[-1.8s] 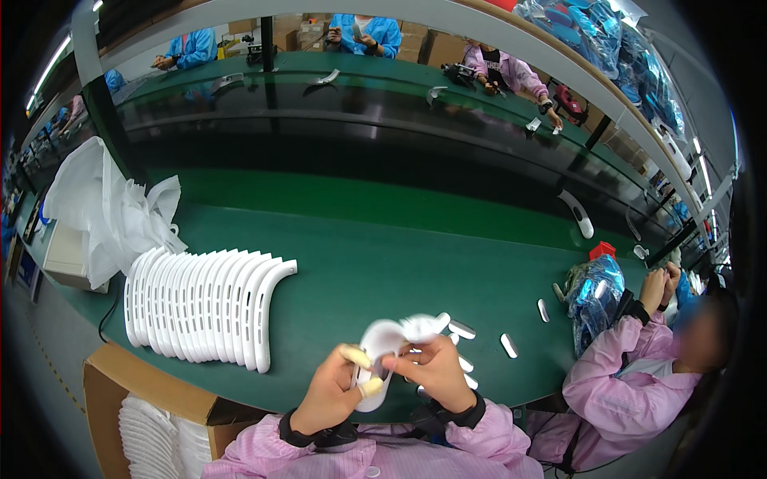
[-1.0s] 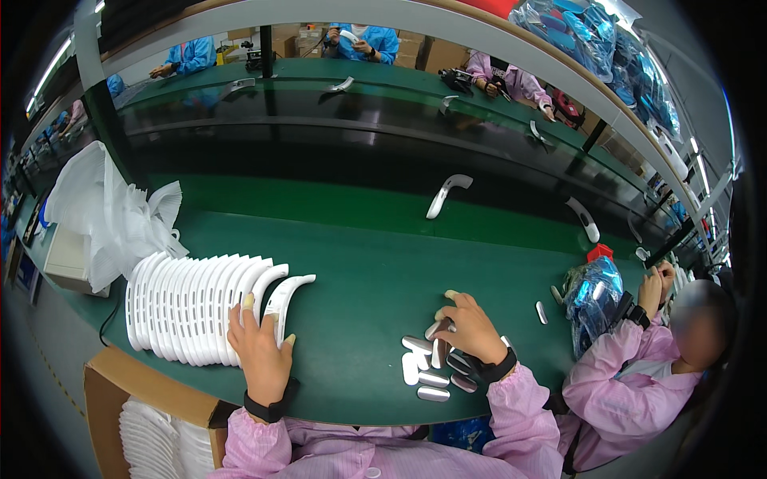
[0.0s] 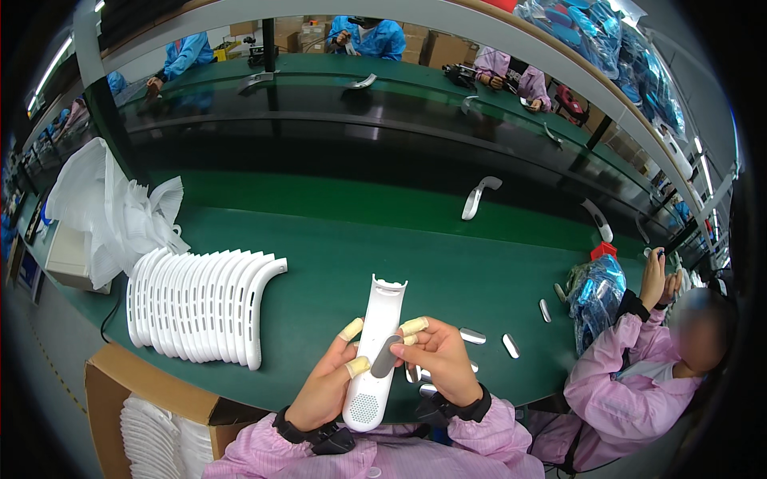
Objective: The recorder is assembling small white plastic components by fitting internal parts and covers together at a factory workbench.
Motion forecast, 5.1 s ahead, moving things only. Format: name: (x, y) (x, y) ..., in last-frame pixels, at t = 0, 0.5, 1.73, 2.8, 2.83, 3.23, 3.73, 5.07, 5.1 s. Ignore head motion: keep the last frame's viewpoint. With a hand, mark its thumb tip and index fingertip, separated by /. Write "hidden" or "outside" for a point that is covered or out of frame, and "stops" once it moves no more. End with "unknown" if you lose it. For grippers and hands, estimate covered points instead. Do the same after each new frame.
curved white plastic shell: (376, 350) (376, 349) (412, 212) (457, 192) stops
curved white plastic shell: (254, 308) (254, 308) (256, 303) (373, 344) (373, 344) (370, 335) (358, 330) (374, 344) (376, 344)
silver oval cover: (386, 357) (378, 361) (413, 211) (457, 192) stops
silver oval cover: hidden hidden hidden (395, 353) (394, 352) (386, 344) (391, 345) (377, 363) (378, 365)
left hand: (365, 364)/(365, 323) (379, 388)/(365, 323) (269, 335)/(244, 307) (366, 367)/(363, 333) (367, 371)/(368, 341) (373, 375)/(380, 364) (371, 375)/(375, 367) (373, 378)/(354, 326) (373, 380)/(355, 328)
right hand: (395, 348)/(397, 332) (383, 360)/(384, 341) (422, 255)/(424, 245) (399, 336)/(398, 324) (399, 335)/(398, 323) (393, 333)/(398, 320) (401, 332)/(400, 320) (381, 347)/(391, 316) (382, 353)/(385, 322)

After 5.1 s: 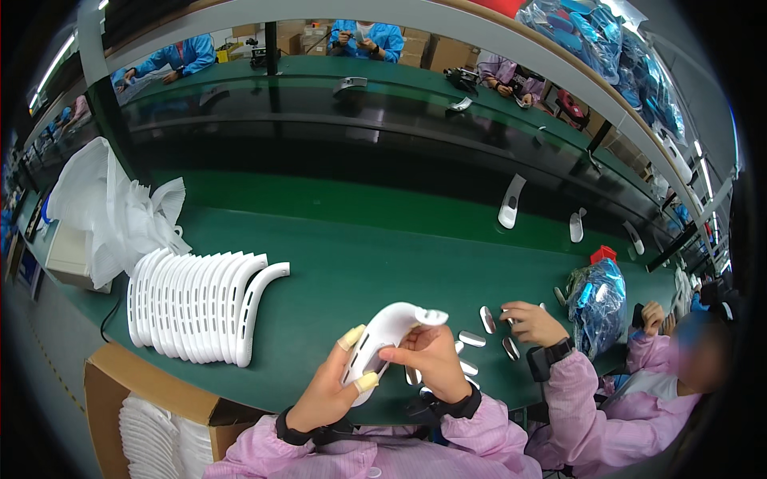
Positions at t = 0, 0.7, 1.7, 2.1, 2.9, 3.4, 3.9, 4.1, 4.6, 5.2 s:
curved white plastic shell: (376, 342) (398, 215) (553, 211) stops
curved white plastic shell: (248, 310) (253, 296) (365, 338) (387, 343) (483, 370) (462, 353) (424, 338) (412, 336) (392, 329) (396, 330)
silver oval cover: (380, 360) (395, 213) (480, 189) (480, 189) hidden hidden hidden hidden hidden hidden
silver oval cover: hidden hidden (396, 336) (398, 350) (494, 382) (503, 360) (441, 356) (431, 354) (421, 351) (420, 354)
left hand: (373, 377)/(356, 325) (269, 323)/(249, 297) (352, 363)/(343, 317) (371, 373)/(368, 325) (435, 410)/(436, 356) (421, 398)/(431, 365) (403, 379)/(409, 370) (395, 378)/(400, 368) (390, 371)/(392, 362) (385, 368)/(392, 364)
right hand: (383, 349)/(386, 319) (408, 256)/(410, 245) (405, 322)/(400, 321) (401, 343)/(403, 332) (452, 386)/(461, 374) (479, 356)/(481, 346) (435, 351)/(438, 343) (428, 349)/(434, 340) (429, 345)/(429, 339) (422, 353)/(435, 343)

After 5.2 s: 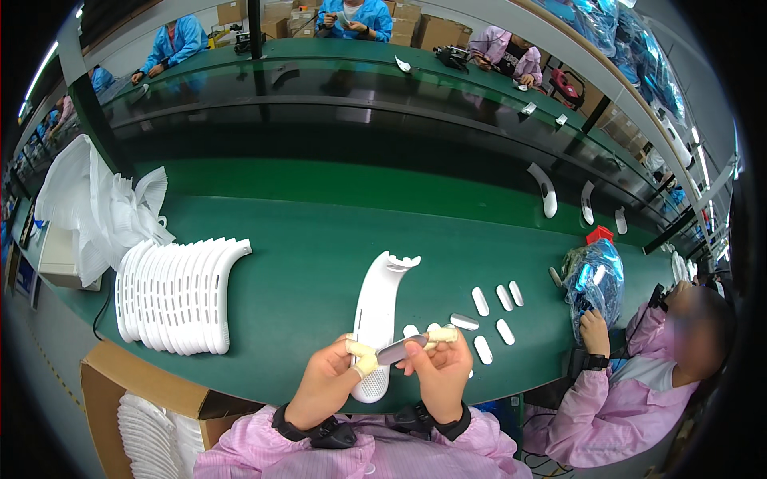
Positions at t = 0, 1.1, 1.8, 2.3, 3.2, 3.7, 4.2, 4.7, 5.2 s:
curved white plastic shell: (376, 323) (387, 338) (390, 340) (386, 338) (428, 181) (486, 179) stops
curved white plastic shell: (222, 293) (222, 293) (222, 293) (222, 293) (222, 293) (246, 290) (361, 327) (378, 319) (363, 316)
curved white plastic shell: hidden hidden hidden hidden hidden hidden (357, 326) (353, 304) (353, 304)
nested stack of white shells: (171, 297) (171, 297) (171, 297) (171, 297) (178, 294) (197, 290) (283, 306) (270, 301) (270, 301)
silver oval cover: (401, 350) (391, 355) (392, 354) (388, 356) (430, 181) (489, 179) stops
left hand: (371, 360)/(378, 356) (361, 350)/(366, 346) (365, 353)/(366, 344) (377, 370)/(362, 345) (151, 262)/(130, 259) (142, 282)/(142, 294) (208, 307)/(200, 295) (381, 360)/(362, 329) (352, 339)/(352, 331)
right hand: (409, 344)/(422, 334) (394, 349)/(400, 332) (395, 348)/(395, 333) (394, 336)/(409, 314) (434, 187)/(451, 188) (248, 331)/(262, 295) (362, 383)/(366, 337) (432, 344)/(439, 326) (453, 321)/(441, 300)

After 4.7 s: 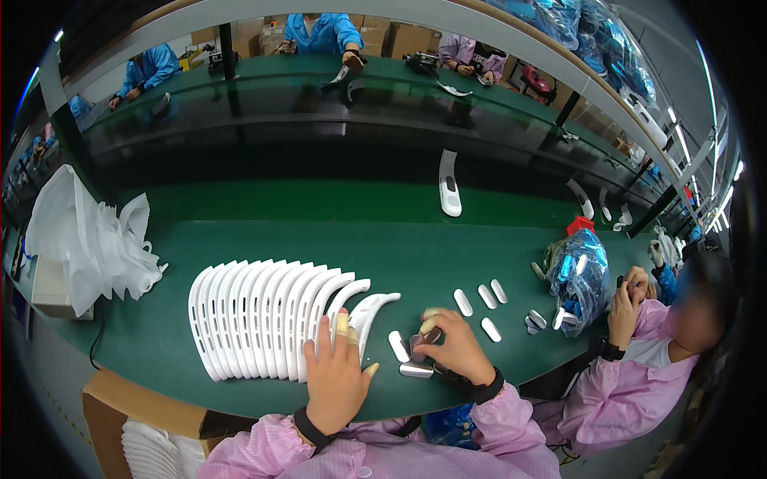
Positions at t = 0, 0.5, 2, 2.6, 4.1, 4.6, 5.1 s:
curved white plastic shell: (362, 328) (346, 325) (368, 335) (363, 332) stops
silver oval cover: (427, 339) (424, 332) (380, 341) stops
left hand: (369, 367)/(348, 339) (337, 348)/(338, 342) (371, 377)/(379, 361) (370, 373)/(372, 365) (373, 370)/(373, 359) (372, 373)/(371, 363) (369, 373)/(370, 365)
right hand: (419, 348)/(423, 330) (433, 324)/(421, 304) (397, 335)/(396, 318) (397, 338)/(403, 324) (400, 341)/(410, 324) (398, 344)/(410, 328) (399, 338)/(401, 324)

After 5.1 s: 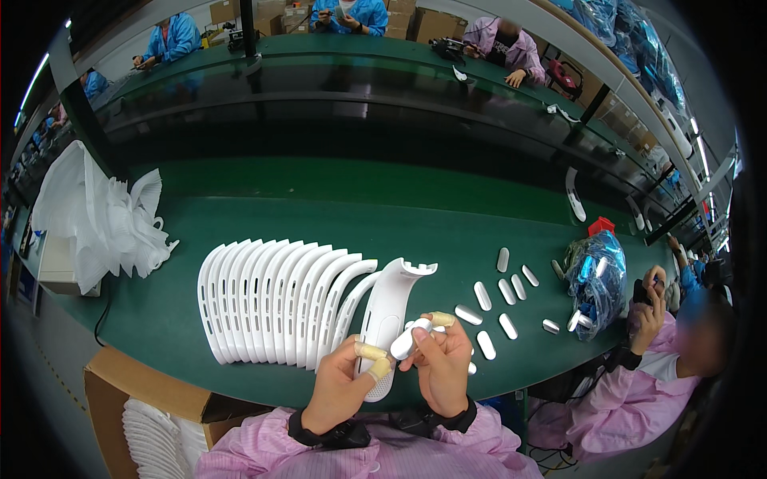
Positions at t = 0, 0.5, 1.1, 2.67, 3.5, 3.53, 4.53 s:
curved white plastic shell: (385, 325) (389, 333) (399, 343) (477, 166) stops
curved white plastic shell: (345, 311) (345, 311) (345, 311) (359, 316) (377, 344) (378, 342) (369, 337)
silver oval cover: (411, 339) (396, 346) (405, 363) (479, 161) stops
silver oval cover: hidden hidden hidden (427, 357) (405, 357) (406, 355) (412, 348)
left hand: (385, 366)/(387, 357) (364, 358)/(366, 352) (387, 376)/(380, 364) (356, 341)/(372, 328) (376, 360)/(380, 353) (376, 360)/(380, 352) (361, 353)/(363, 350)
right hand: (419, 332)/(422, 317) (398, 342)/(400, 322) (406, 344)/(406, 321) (411, 360)/(413, 325) (408, 346)/(415, 314) (408, 344)/(416, 313) (418, 338)/(418, 315)

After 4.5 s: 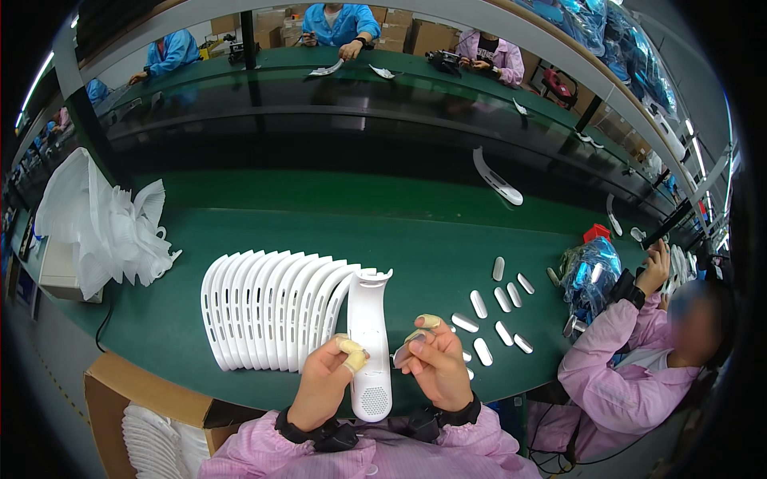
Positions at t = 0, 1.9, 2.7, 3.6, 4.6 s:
curved white plastic shell: (368, 341) (360, 327) (496, 188) stops
curved white plastic shell: (332, 311) hidden (337, 308) (376, 340) (376, 342)
silver oval cover: (409, 348) (364, 336) (498, 187) stops
silver oval cover: (499, 268) (499, 268) hidden (387, 344) (381, 352)
left hand: (361, 359)/(363, 356) (363, 345)/(351, 316) (348, 347)/(343, 316) (363, 360)/(363, 320) (376, 369)/(358, 308)
right hand: (416, 344)/(415, 322) (390, 357)/(386, 332) (493, 265)/(501, 255) (402, 331)/(398, 320) (383, 349)/(388, 318)

